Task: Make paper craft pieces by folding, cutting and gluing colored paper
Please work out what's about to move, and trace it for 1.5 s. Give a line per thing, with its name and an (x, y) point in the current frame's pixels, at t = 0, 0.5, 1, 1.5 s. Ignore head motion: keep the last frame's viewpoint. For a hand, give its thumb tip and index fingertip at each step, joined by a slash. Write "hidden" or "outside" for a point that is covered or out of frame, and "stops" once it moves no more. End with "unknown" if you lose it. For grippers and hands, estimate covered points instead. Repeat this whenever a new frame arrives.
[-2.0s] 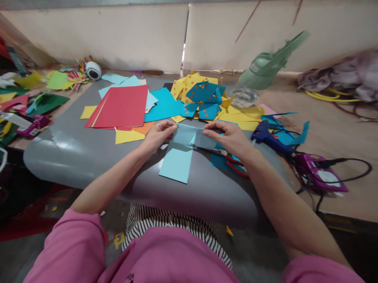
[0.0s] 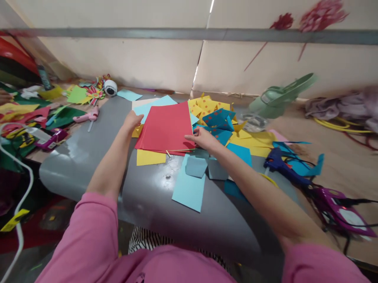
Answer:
stack of colored paper with red top sheet: (167, 127) (160, 121) (159, 108) (156, 84)
left hand: (145, 117)/(142, 113) (146, 118)/(142, 116) (148, 110)/(144, 111) (145, 96)/(146, 95)
right hand: (183, 137)/(187, 135) (180, 115)/(185, 113) (177, 110)/(176, 108) (193, 89)/(191, 81)

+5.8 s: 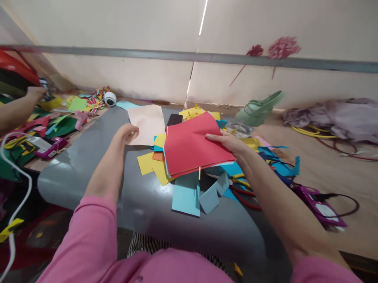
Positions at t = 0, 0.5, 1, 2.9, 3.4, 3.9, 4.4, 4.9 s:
stack of colored paper with red top sheet: (194, 145) (156, 136) (155, 145) (152, 133) (176, 119) (183, 117) (170, 124) (175, 128)
right hand: (203, 136)/(201, 134) (170, 131)/(168, 131) (164, 140)/(166, 140) (208, 159)/(206, 159) (217, 154)/(212, 155) (215, 158)/(211, 159) (214, 158)/(211, 159) (217, 165)/(212, 162)

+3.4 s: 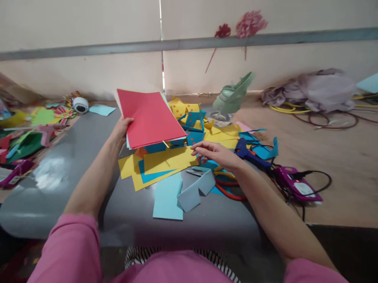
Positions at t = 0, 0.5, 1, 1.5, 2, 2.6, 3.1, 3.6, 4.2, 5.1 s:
light blue paper glasses: (197, 189) (197, 189) (197, 189) (197, 189) (197, 189) (197, 189) (197, 189) (197, 189) (197, 189) (158, 148)
stack of colored paper with red top sheet: (149, 118) (159, 114) (148, 123) (146, 129) (146, 124) (132, 128) (131, 142) (160, 128) (175, 116) (173, 116)
left hand: (134, 120)/(133, 109) (145, 115)/(146, 107) (131, 124)/(124, 117) (167, 161)/(167, 153) (153, 140)/(155, 130) (132, 146)/(136, 147) (135, 158)/(139, 161) (165, 145)/(168, 148) (173, 139)/(176, 128) (143, 148)/(144, 151)
right hand: (193, 148)/(191, 150) (193, 153)/(191, 154) (191, 153)/(191, 154) (193, 161)/(191, 157) (193, 154)/(191, 153) (193, 159)/(191, 161) (193, 160)/(191, 162) (194, 160)/(191, 161) (197, 171)/(192, 165) (252, 167)/(247, 167)

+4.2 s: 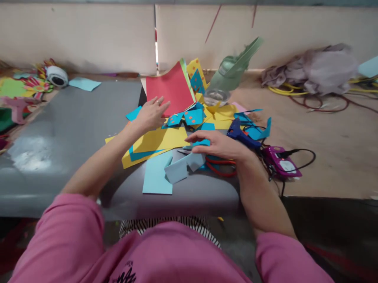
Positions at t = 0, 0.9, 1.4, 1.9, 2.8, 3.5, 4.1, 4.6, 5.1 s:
light blue paper glasses: (185, 166) (149, 126) (154, 122) (151, 121) (141, 119) stops
dark blue glue gun: (241, 134) (241, 134) (237, 131) (304, 75) (241, 140) (246, 143) stops
scissors with red and yellow handles: (213, 162) (213, 162) (213, 162) (213, 162) (213, 162) (218, 156) (231, 155) (221, 155) (230, 145)
bright blue paper rectangle: (204, 145) (204, 145) (204, 145) (204, 145) (204, 145) (204, 145) (204, 145) (204, 150) (196, 115)
yellow paper strip: (161, 140) (161, 140) (161, 140) (161, 140) (160, 130) (152, 137) (146, 125) (144, 132) (144, 132)
left hand: (166, 118)/(170, 106) (134, 127)/(135, 130) (143, 125)/(143, 124) (143, 124)/(145, 118) (146, 136)/(149, 138) (143, 138)/(144, 135) (136, 130)/(140, 121) (194, 169)/(195, 161) (178, 114)/(178, 111)
right hand: (189, 149)/(184, 144) (245, 146)/(239, 147) (236, 138)/(235, 128) (286, 90)/(324, 54) (236, 147)/(244, 129) (206, 148)/(209, 148) (185, 151)/(185, 145) (220, 165)/(218, 150) (229, 147)/(229, 132)

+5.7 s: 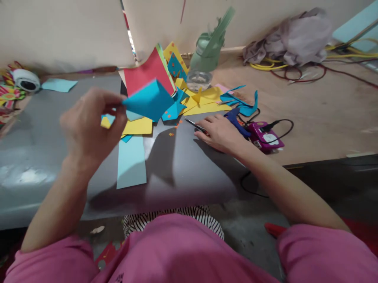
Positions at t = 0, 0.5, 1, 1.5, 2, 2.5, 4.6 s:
light blue paper glasses: (115, 110) (115, 110) (115, 110) (119, 110) (112, 100) (129, 109) (117, 108)
scissors with red and yellow handles: (204, 130) (215, 130) stops
bright blue paper rectangle: (148, 101) (100, 157) (93, 148) (97, 139) stops
blue paper glasses with orange dots: (172, 110) (172, 110) (172, 110) (172, 110) (172, 110) (172, 110) (167, 100)
left hand: (120, 114)/(123, 105) (89, 178)/(95, 171) (80, 149)/(85, 146) (111, 110)/(105, 101) (102, 100)/(101, 100) (117, 105)/(114, 103) (114, 98)/(111, 102)
right hand: (194, 133)/(195, 127) (192, 134)/(191, 128) (184, 128)/(174, 124) (190, 138)/(174, 135) (183, 130)/(182, 131) (177, 133)/(178, 135) (151, 120)/(147, 124)

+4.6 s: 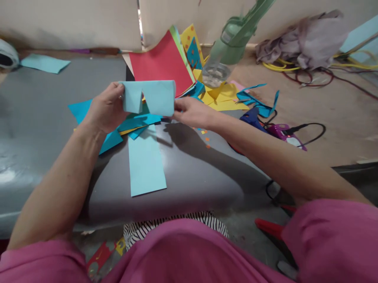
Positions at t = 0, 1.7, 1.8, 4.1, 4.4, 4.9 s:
light blue paper glasses: (145, 97) (101, 70) hidden (134, 92) (133, 90) (137, 90)
light blue paper rectangle: (146, 161) (146, 161) (146, 161) (116, 162) (133, 159) (158, 133)
blue paper glasses with orange dots: (190, 93) (147, 73) (140, 70) stops
left hand: (125, 84)/(122, 90) (86, 78)/(91, 79) unknown
right hand: (167, 115)/(161, 120) (143, 56)/(142, 52) (154, 71)/(151, 68) (143, 151)/(133, 143) (147, 164)/(142, 151) (173, 135)/(169, 125)

